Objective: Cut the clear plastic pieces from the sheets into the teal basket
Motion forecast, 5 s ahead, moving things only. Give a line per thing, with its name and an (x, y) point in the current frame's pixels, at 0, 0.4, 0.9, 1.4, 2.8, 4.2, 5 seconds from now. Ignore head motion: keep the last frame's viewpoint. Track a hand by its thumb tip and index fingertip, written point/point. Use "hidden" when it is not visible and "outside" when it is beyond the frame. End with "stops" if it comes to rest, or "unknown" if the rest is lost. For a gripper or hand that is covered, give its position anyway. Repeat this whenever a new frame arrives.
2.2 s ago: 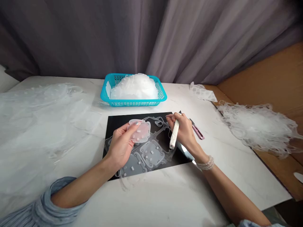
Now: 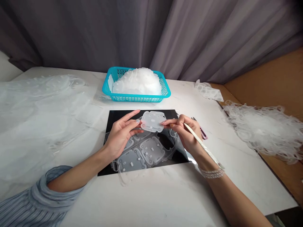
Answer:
white craft knife: (201, 143) (198, 141) (194, 132) (195, 133) (182, 104) (188, 110) (159, 129)
clear molded plastic sheet: (142, 153) (142, 153) (142, 153) (142, 153) (142, 153) (149, 140) (144, 143)
clear plastic piece: (153, 121) (153, 122) (152, 124) (153, 124) (138, 82) hidden hidden
left hand: (140, 120)/(139, 110) (142, 122)/(143, 121) (142, 122)/(143, 122) (142, 122)/(143, 123) (136, 119)/(141, 113) (136, 142)/(141, 130) (139, 148)/(144, 136)
right hand: (171, 125)/(181, 131) (172, 122)/(185, 129) (163, 125)/(178, 126) (164, 124)/(179, 126) (155, 82)/(168, 91) (186, 103)/(187, 108) (142, 128)/(142, 132)

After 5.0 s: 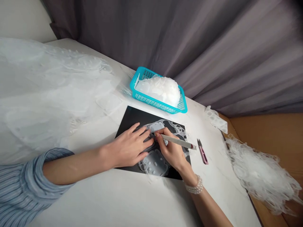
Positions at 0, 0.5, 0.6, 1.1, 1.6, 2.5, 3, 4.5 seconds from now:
white craft knife: (174, 141) (173, 157) (167, 153) (161, 158) (230, 149) (181, 145) (196, 139) (200, 144)
clear molded plastic sheet: (156, 148) (156, 146) (155, 146) (156, 144) (159, 148) (157, 155) (161, 148) (159, 150)
clear plastic piece: (156, 128) (156, 128) (156, 128) (159, 128) (193, 133) (157, 153) (152, 136) (157, 136)
left hand: (148, 152)/(155, 141) (148, 152)/(153, 142) (148, 152)/(152, 143) (146, 151)/(148, 137) (148, 151)/(153, 136) (160, 151)/(165, 152) (156, 132)/(158, 131) (152, 131)/(156, 131)
right hand: (158, 134)/(155, 137) (159, 143)/(156, 145) (156, 141)/(153, 143) (153, 141)/(146, 137) (218, 135)/(212, 135) (161, 138)/(175, 140) (184, 127)/(194, 135) (173, 134)/(185, 139)

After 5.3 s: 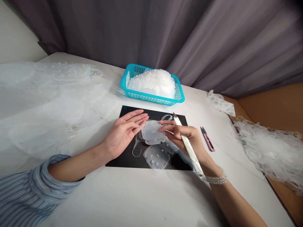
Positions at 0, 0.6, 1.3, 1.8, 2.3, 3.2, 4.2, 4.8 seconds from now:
white craft knife: (190, 150) (190, 144) (173, 95) (200, 135) (224, 145) (204, 148) (204, 156) (187, 151)
clear molded plastic sheet: (155, 148) (155, 148) (155, 148) (155, 148) (172, 143) (165, 142) (156, 132) (151, 131)
clear plastic piece: (153, 132) (159, 127) (133, 70) stops
left hand: (140, 124)/(143, 112) (119, 98)/(125, 92) unknown
right hand: (168, 135)/(185, 144) (171, 119)/(184, 129) (173, 84)/(175, 86) (191, 129)/(200, 132) (208, 135)/(218, 141) (210, 145)/(205, 147) (180, 143)/(170, 138) (168, 142)/(160, 142)

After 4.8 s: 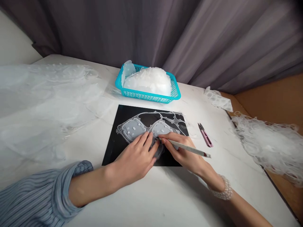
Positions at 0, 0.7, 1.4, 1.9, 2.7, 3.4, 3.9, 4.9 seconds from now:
white craft knife: (184, 147) (182, 161) (170, 158) (247, 135) (194, 148) (202, 152) (210, 153) (208, 127)
clear molded plastic sheet: (148, 129) (149, 131) (150, 128) (149, 133) (160, 132) stops
clear plastic piece: (161, 130) (161, 130) (162, 129) (203, 126) (163, 146) (159, 145) (167, 139) (191, 124)
left hand: (156, 157)/(158, 141) (156, 157)/(157, 141) (153, 156)/(155, 139) (158, 155)/(159, 140) (171, 149)/(170, 152) (168, 140)/(167, 141) (168, 140)/(166, 131) (154, 124)/(157, 119)
right hand: (164, 139)/(157, 139) (166, 146)/(158, 142) (160, 142)/(151, 136) (229, 123)/(221, 122) (170, 140)/(186, 142) (173, 138)/(189, 141) (185, 132)/(199, 140) (201, 122)/(210, 126)

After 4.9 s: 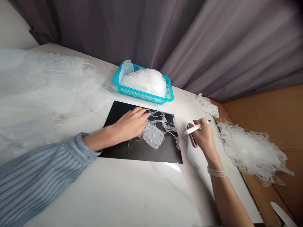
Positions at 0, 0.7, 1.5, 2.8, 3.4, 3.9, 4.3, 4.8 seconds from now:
white craft knife: (195, 128) (170, 158) (201, 180) (196, 156) (203, 160) (174, 152) (179, 149) (150, 130)
clear molded plastic sheet: (151, 129) (145, 134) (154, 140) (149, 139) (152, 140) (152, 136) (149, 139) (139, 135)
clear plastic piece: (181, 125) (164, 126) stops
left hand: (147, 121)/(150, 117) (140, 125)/(134, 130) (140, 160)/(152, 156) (129, 114)/(142, 106) (154, 138)/(151, 134) (155, 143)/(154, 140) (140, 164)/(145, 148) (119, 140)/(128, 126)
right hand: (190, 123)/(197, 128) (167, 147)/(163, 155) (181, 164)/(168, 155) (177, 147)/(170, 146) (186, 138)/(177, 140) (167, 141)/(169, 145) (170, 137)/(177, 144) (146, 122)/(148, 125)

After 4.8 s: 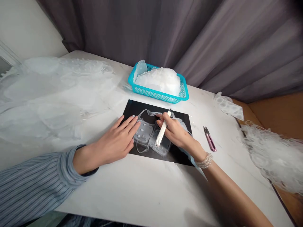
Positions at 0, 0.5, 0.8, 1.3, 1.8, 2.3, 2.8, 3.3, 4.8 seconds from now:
white craft knife: (163, 129) (170, 134) (164, 142) (165, 153) (167, 151) (165, 150) (160, 159) (154, 165) hidden
clear molded plastic sheet: (152, 132) (151, 126) (151, 125) (152, 126) (152, 126) (151, 126) (151, 126) (151, 126) (151, 122)
left hand: (133, 137)/(141, 124) (137, 151)/(137, 133) (137, 151)/(138, 133) (135, 148)/(136, 132) (136, 148)/(138, 134) (135, 147)/(138, 135) (134, 148)/(136, 137) (133, 147)/(136, 137) (138, 152)/(137, 133)
right hand: (158, 121)/(161, 124) (150, 129)/(144, 124) (144, 136)/(139, 136) (147, 139)/(141, 139) (148, 140)/(141, 138) (147, 141)/(140, 138) (143, 141)/(136, 138) (144, 144)/(136, 139) (144, 125)/(137, 122)

